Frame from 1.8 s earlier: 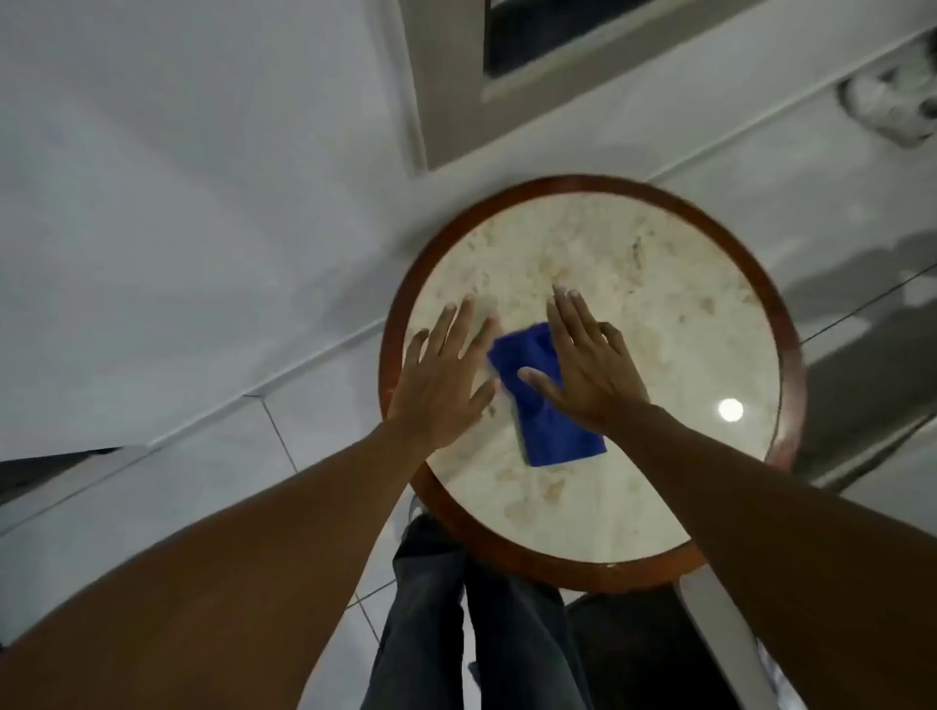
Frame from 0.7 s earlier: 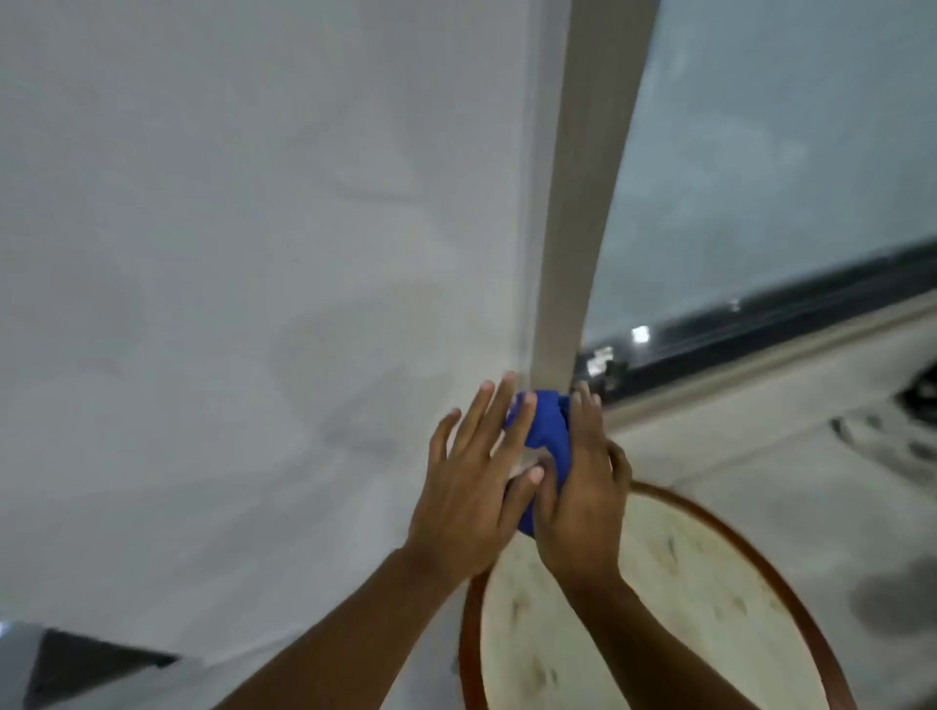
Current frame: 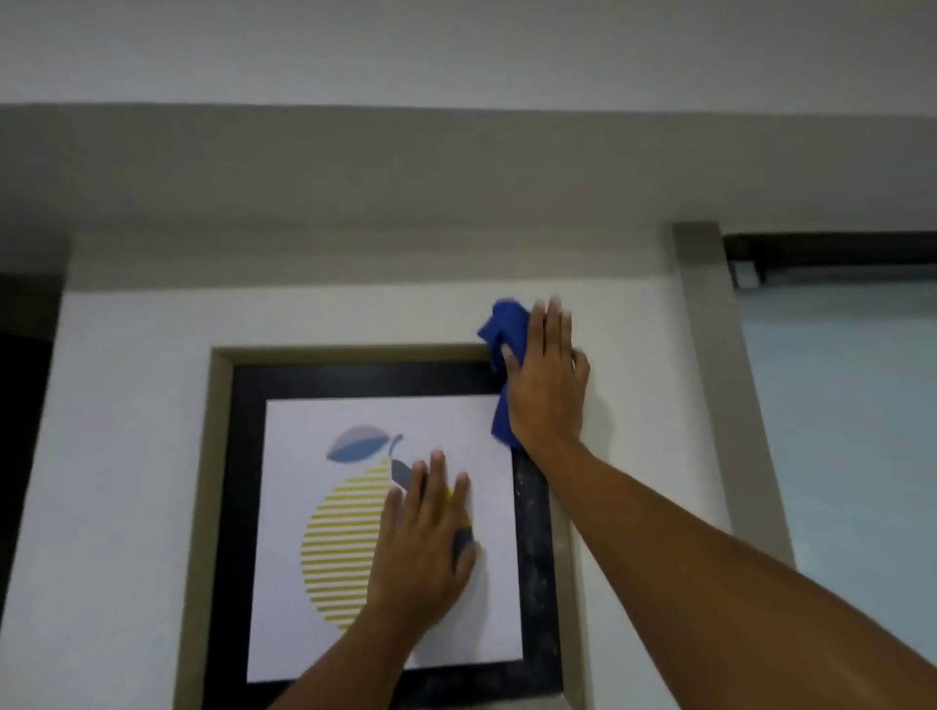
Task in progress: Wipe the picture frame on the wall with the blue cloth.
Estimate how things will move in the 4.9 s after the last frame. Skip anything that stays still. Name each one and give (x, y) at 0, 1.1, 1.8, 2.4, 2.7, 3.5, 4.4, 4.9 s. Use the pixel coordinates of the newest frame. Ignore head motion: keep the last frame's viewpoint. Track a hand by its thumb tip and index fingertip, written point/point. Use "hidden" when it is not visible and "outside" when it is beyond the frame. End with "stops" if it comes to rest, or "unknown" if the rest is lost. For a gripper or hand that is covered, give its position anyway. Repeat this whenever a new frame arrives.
blue cloth: (509, 369) (506, 434) (510, 442) (507, 643) (522, 640) (528, 637) (420, 697) (507, 696)
left hand: (476, 533)/(457, 467) (463, 571)/(450, 507) (459, 570)/(449, 508) (445, 558)/(446, 510) (422, 579)/(424, 523) stops
right hand: (513, 350)/(545, 309) (496, 426)/(521, 395) (500, 425)/(521, 391) (477, 621)/(507, 579) (518, 626)/(539, 583) (531, 626)/(554, 581) (405, 678)/(449, 667) (505, 691)/(557, 685)

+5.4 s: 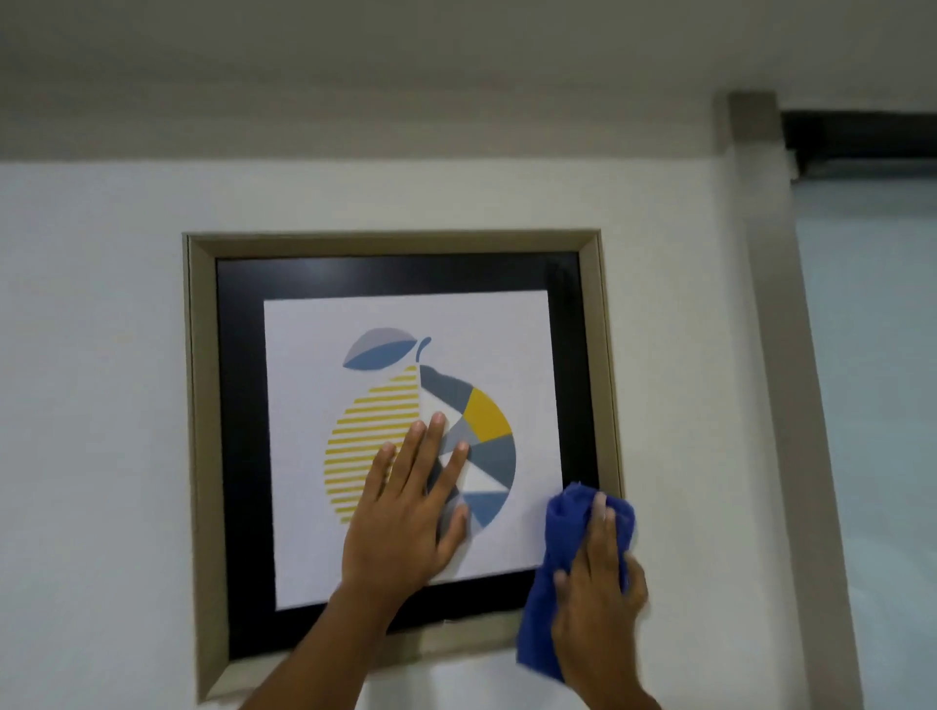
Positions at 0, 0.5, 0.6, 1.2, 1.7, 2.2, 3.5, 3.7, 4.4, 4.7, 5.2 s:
blue cloth: (571, 571) (561, 325) (566, 316) (579, 590) (471, 616) (624, 575) (579, 627) (476, 647) (600, 620) (494, 644) (519, 638)
left hand: (457, 497)/(455, 436) (457, 497)/(452, 437) (460, 497)/(454, 435) (441, 516)/(442, 449) stops
right hand: (558, 576)/(575, 515) (570, 323)/(571, 278) (572, 321)/(575, 278) (567, 591)/(604, 546) (399, 624)/(500, 576) (584, 571)/(661, 544) (506, 647)/(552, 622) (388, 698)/(449, 652) (539, 626)/(577, 624) (421, 670)/(452, 654) (510, 649)/(534, 628)

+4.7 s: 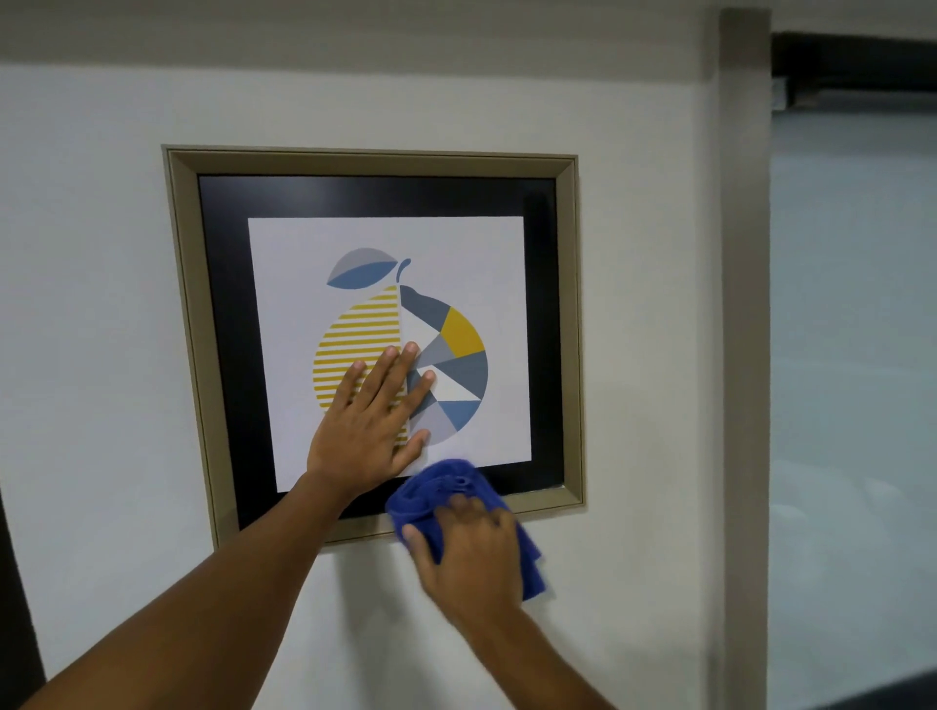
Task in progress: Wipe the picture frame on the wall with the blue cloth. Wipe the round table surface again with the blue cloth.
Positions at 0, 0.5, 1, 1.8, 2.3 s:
blue cloth: (463, 520) (484, 517) (562, 510) (621, 401) outside
left hand: (422, 422)/(422, 364) (421, 421)/(422, 364) (438, 432)/(421, 367) (556, 443)/(541, 372) outside/(802, 708)
right hand: (401, 535)/(428, 528) (476, 524)/(497, 510) (521, 549)/(548, 518) (628, 364)/(637, 364) outside

